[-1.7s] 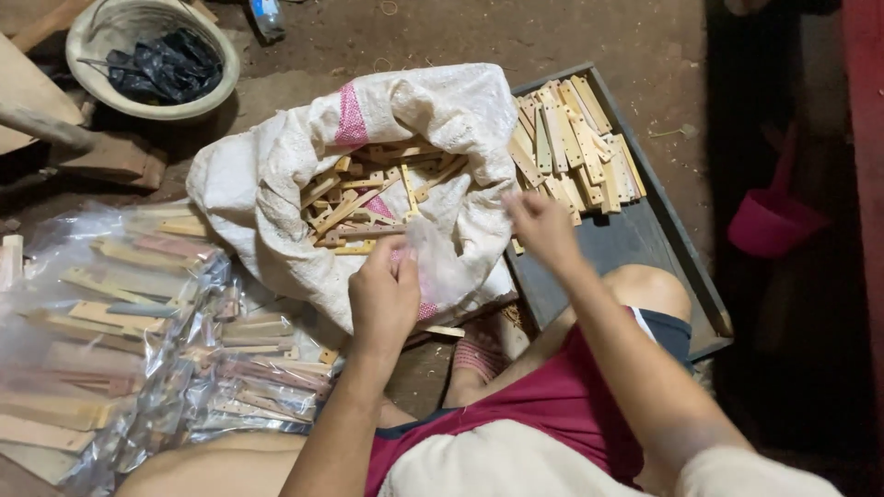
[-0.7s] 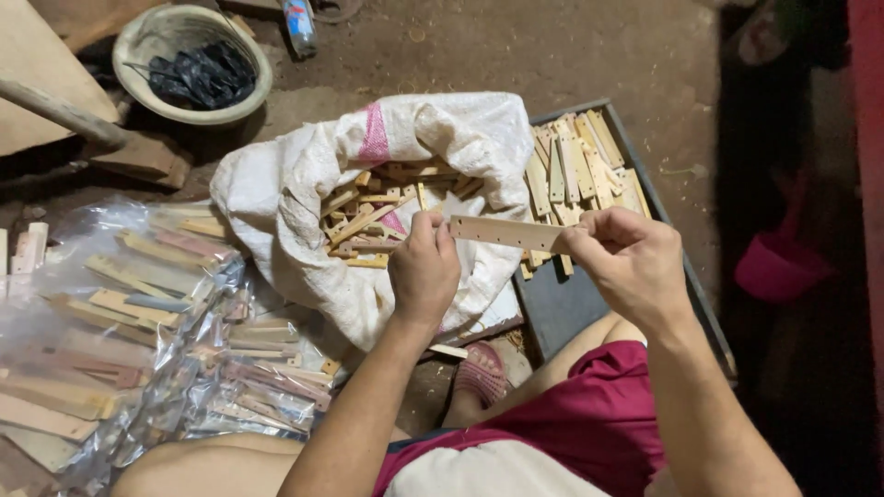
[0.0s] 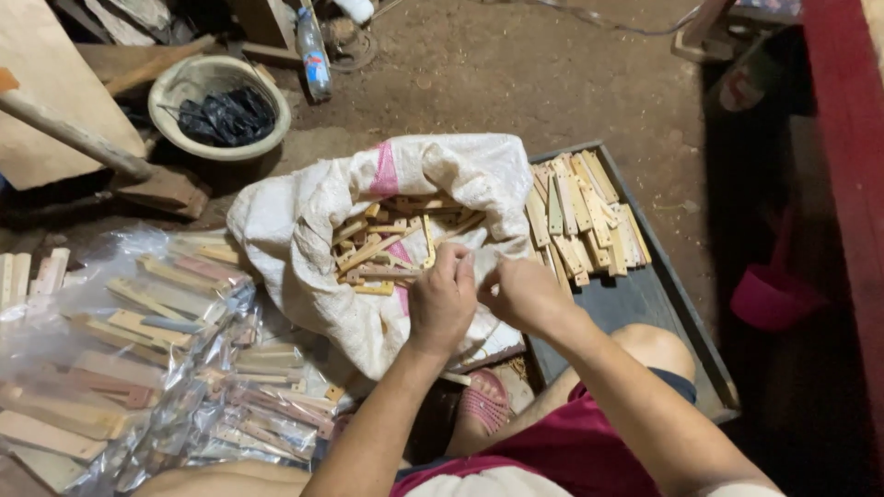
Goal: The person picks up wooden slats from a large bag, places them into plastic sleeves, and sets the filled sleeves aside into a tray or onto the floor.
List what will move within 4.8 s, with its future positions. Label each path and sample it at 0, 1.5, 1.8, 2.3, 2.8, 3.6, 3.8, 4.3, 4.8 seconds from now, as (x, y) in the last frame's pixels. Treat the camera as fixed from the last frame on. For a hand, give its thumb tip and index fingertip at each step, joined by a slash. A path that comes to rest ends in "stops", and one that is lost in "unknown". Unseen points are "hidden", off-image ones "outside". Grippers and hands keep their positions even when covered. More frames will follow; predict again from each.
clear plastic sleeve: (478, 283) (469, 285) (452, 294) (417, 324) (337, 320) (281, 305) (269, 302) (241, 295) (263, 313)
filled plastic sleeve with reddish slat: (191, 273) (191, 273) (191, 273) (191, 273) (191, 273) (230, 226) (233, 235) (142, 244) (145, 313)
left hand: (472, 260)/(471, 257) (452, 266)/(451, 264) (435, 282)/(433, 279) (397, 314)/(399, 303) (314, 323)/(327, 315) (307, 305)/(315, 304) (300, 301)/(311, 304) (227, 290)/(234, 291) (247, 320)/(267, 318)
right hand: (488, 296)/(487, 298) (491, 296)/(496, 289) (456, 293)/(477, 262) (419, 306)/(413, 294) (321, 267)/(325, 275) (192, 227)/(217, 227) (191, 230)/(208, 232) (118, 260)/(135, 247) (116, 315)/(138, 314)

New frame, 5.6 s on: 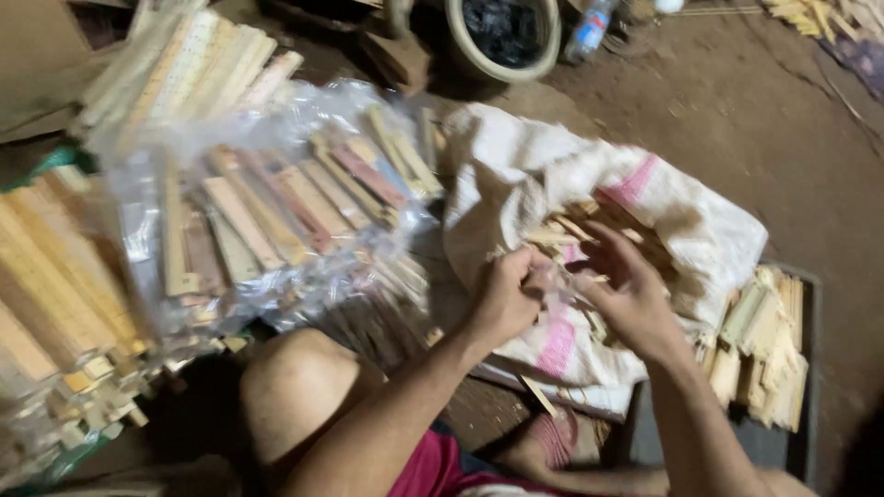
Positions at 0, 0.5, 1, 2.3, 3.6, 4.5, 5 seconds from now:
clear plastic sleeve: (555, 287) (611, 326) (614, 315) (613, 317) (612, 305) (761, 202) (729, 225)
long notched wooden slat: hidden hidden hidden hidden (770, 354) (744, 222) (700, 258)
left hand: (543, 272)/(552, 264) (595, 303)/(598, 302) (590, 299)/(595, 295) (606, 299)/(614, 297) (612, 288)/(612, 297) (758, 237)/(713, 202) (587, 281)/(612, 265)
right hand: (565, 266)/(576, 227) (676, 306)/(677, 296) (592, 317)/(597, 300) (636, 305)/(640, 318) outside (624, 255)/(661, 221) (823, 206)/(831, 159)

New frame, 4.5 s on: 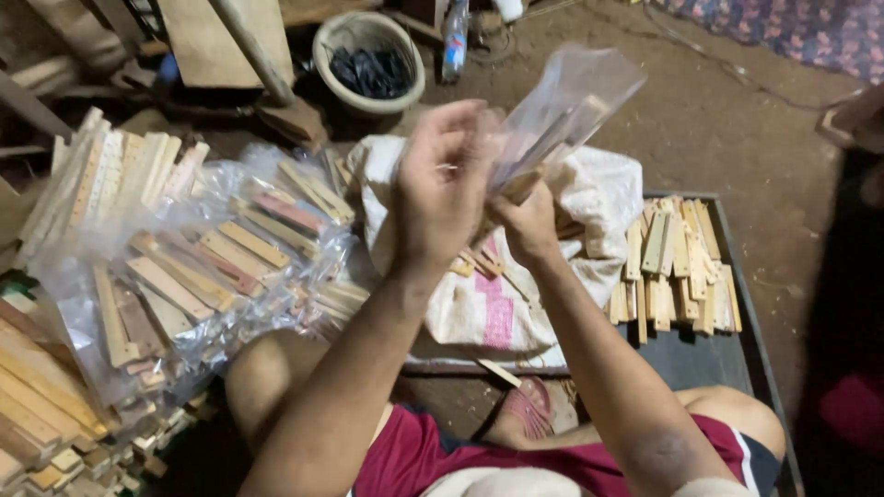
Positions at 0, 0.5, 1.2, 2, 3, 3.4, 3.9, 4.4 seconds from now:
clear plastic sleeve: (559, 121) (507, 138) (501, 143) (510, 138) (489, 183) (470, 203) (454, 297) (306, 223)
long notched wooden slat: (555, 141) (499, 171) (494, 170) (496, 175) (501, 200) (479, 254) (460, 302) (300, 220)
left hand: (490, 131)/(475, 122) (432, 220)/(457, 205) (427, 237)/(441, 205) (453, 262)/(451, 212) (500, 253)/(455, 197) (517, 206)/(477, 160) (437, 217)/(442, 218) (329, 246)/(308, 248)
right hand: (480, 199)/(501, 162) (543, 98)/(540, 65) (583, 69)/(574, 93) (548, 71)/(548, 88) (503, 136)/(494, 138) (489, 174)/(481, 182) (450, 360)/(445, 341) (341, 279)/(352, 253)

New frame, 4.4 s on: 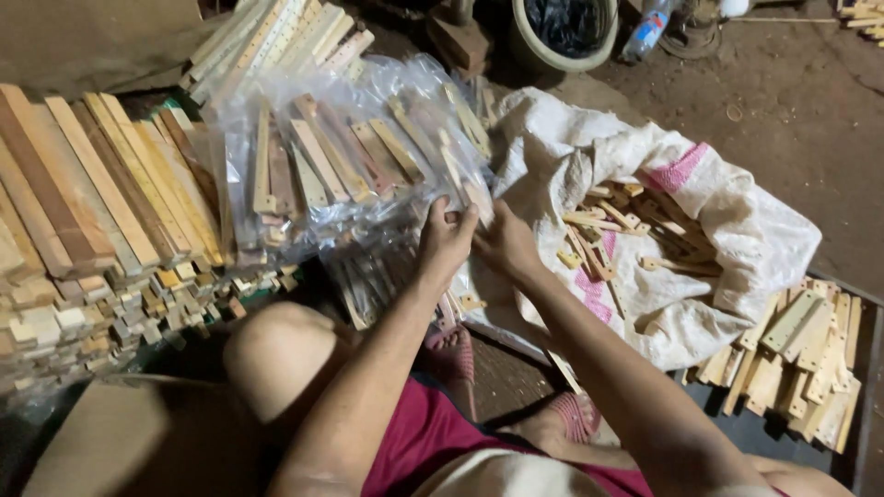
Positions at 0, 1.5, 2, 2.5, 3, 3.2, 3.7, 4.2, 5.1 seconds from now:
white woven sack with pink stripe: (649, 228) (652, 228) (669, 217) (662, 197) (653, 195) (659, 196) (665, 186) (664, 205) (669, 231)
clear plastic sleeve: (456, 173) (419, 152) stops
clear plastic sleeve: hidden hidden hidden hidden (568, 309) (578, 312) (582, 319) (568, 341) (625, 377)
bunch of clear plastic sleeves: hidden hidden hidden hidden hidden hidden (583, 335) (573, 396) (631, 403)
left hand: (477, 204)/(447, 198) (594, 215)/(581, 216) (599, 182)/(592, 188) (614, 149)/(585, 173) (590, 153)/(593, 157) (597, 149)/(600, 153) (602, 133)/(601, 140) (589, 167)/(591, 161) (615, 301)/(589, 330)
right hand: (466, 239)/(483, 219) (581, 333)/(585, 343) (539, 274)/(556, 254) (537, 265)/(546, 251) (577, 340)/(579, 336) (571, 303)/(572, 274) (575, 267)/(587, 265) (567, 347)/(568, 339) (668, 346)/(653, 351)

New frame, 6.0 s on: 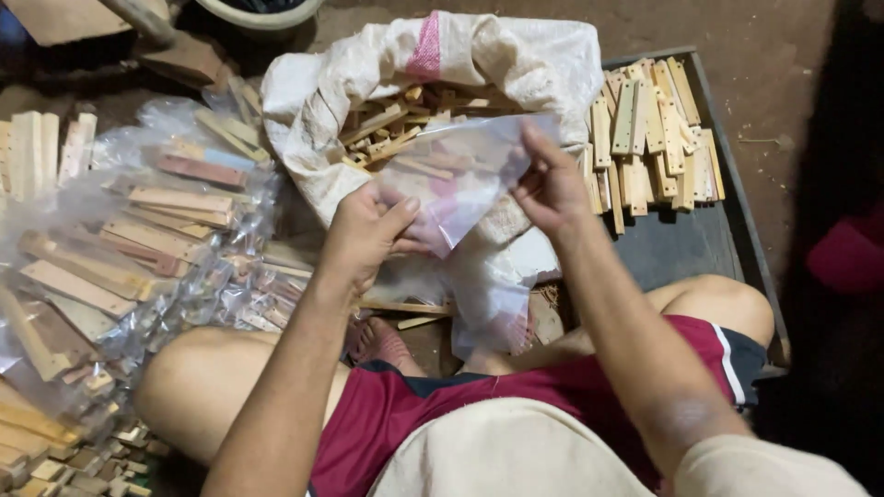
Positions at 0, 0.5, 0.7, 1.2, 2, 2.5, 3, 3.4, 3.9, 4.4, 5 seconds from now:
clear plastic sleeve: (463, 177) (447, 204) (443, 197) (448, 240) (354, 212) (303, 191) (442, 214) (499, 204) (541, 188) (562, 164) (553, 133)
notched tan wooden slat: (407, 306) (407, 306) (407, 306) (407, 306) (399, 293) (454, 212) (470, 138) (470, 138) (470, 138) (470, 138) hidden
pair of flat wooden slats with holes: hidden hidden hidden hidden hidden hidden hidden hidden (686, 91) (671, 108) (745, 40)
left hand: (414, 199)/(406, 200) (386, 250)/(393, 238) (367, 259)/(371, 245) (442, 208)/(438, 211) (309, 179)/(308, 176) (241, 169)/(234, 159) (432, 193)/(432, 187) (484, 188)/(474, 186) (517, 165)/(520, 151) (555, 132)/(549, 128) (554, 88)/(541, 88)
right hand: (532, 125)/(533, 141) (504, 150)/(528, 146) (524, 133)/(517, 133) (430, 238)/(452, 232) (435, 294)/(436, 281) (496, 251)/(491, 249) (449, 194)/(459, 187) (520, 169)/(526, 181) (569, 169)/(579, 149) (641, 142)/(660, 150) (803, 73)/(791, 95)

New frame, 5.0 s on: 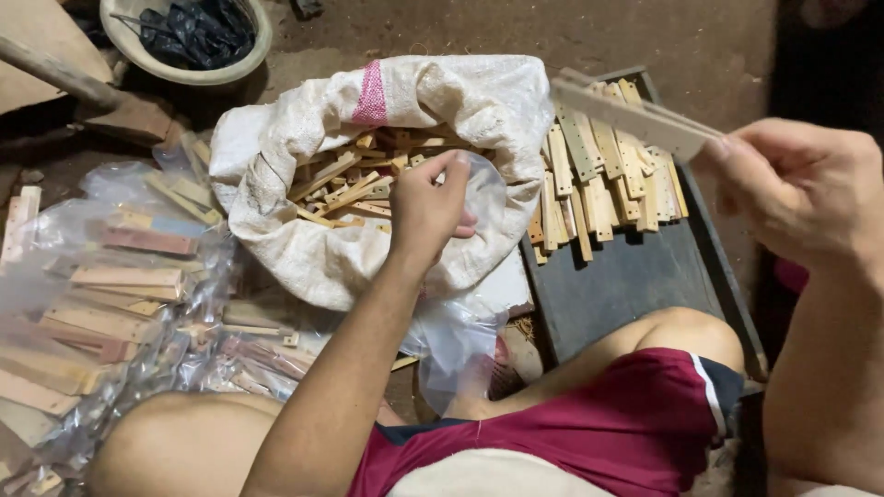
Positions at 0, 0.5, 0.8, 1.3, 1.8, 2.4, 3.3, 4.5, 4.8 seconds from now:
clear plastic sleeve: (474, 204) (418, 226) (481, 232) (493, 214) (465, 221) (473, 220) (404, 260) (281, 302) (284, 312)
pair of flat wooden slats with holes: (638, 117) (489, 219) (502, 224) hidden hidden hidden hidden hidden hidden
flat wooden slat with holes: hidden hidden hidden (608, 241) (596, 201) (548, 197) hidden hidden hidden
long notched wooden slat with holes: hidden hidden hidden hidden hidden hidden hidden (320, 235) (274, 256)
left hand: (464, 165)/(458, 158) (481, 175)/(478, 168) (469, 172)/(482, 192) (480, 157)/(493, 160) (449, 169)/(457, 171) (468, 179)/(479, 175) (373, 215)/(393, 208) (255, 277)/(261, 257) (256, 273)/(270, 261)
right hand: (703, 142)/(697, 161) (548, 187)/(581, 198) (541, 187)/(573, 196) (528, 162)/(529, 158) (577, 242)/(594, 242) (584, 187)/(594, 174) (415, 210)/(409, 201) (356, 189)/(369, 197) (274, 200)/(309, 216)

